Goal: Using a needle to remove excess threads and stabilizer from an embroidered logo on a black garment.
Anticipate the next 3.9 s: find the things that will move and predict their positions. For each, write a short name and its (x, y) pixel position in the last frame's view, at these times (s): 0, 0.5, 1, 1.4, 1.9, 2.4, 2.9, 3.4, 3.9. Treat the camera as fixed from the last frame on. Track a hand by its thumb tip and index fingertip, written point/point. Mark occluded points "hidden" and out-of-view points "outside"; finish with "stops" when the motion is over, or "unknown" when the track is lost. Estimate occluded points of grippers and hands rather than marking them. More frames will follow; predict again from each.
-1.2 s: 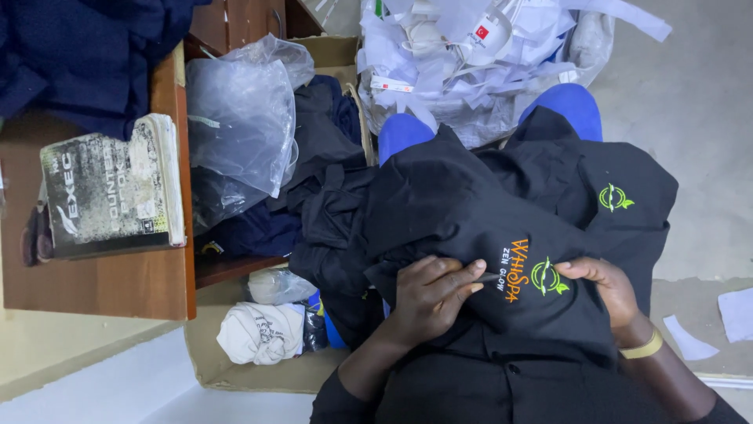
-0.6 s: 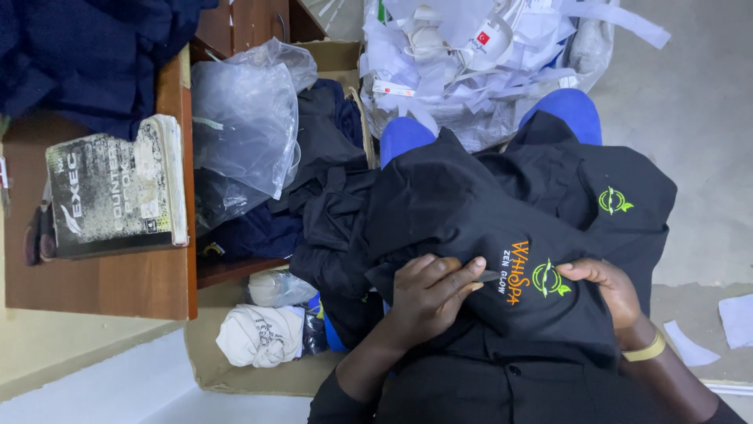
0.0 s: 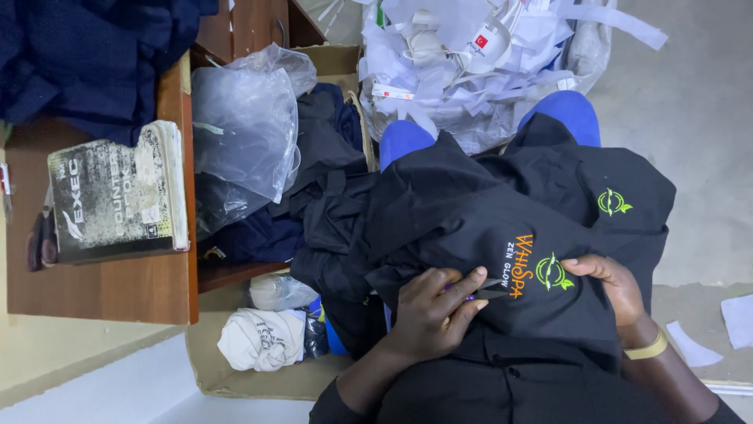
right hand: (568, 267)/(541, 263) (563, 273)/(549, 270) (572, 281)/(569, 266) (575, 278)/(571, 265) (574, 272)/(567, 265) (576, 283)/(574, 269) (575, 272)/(558, 268) (572, 270)/(556, 265) (570, 269)/(540, 269)

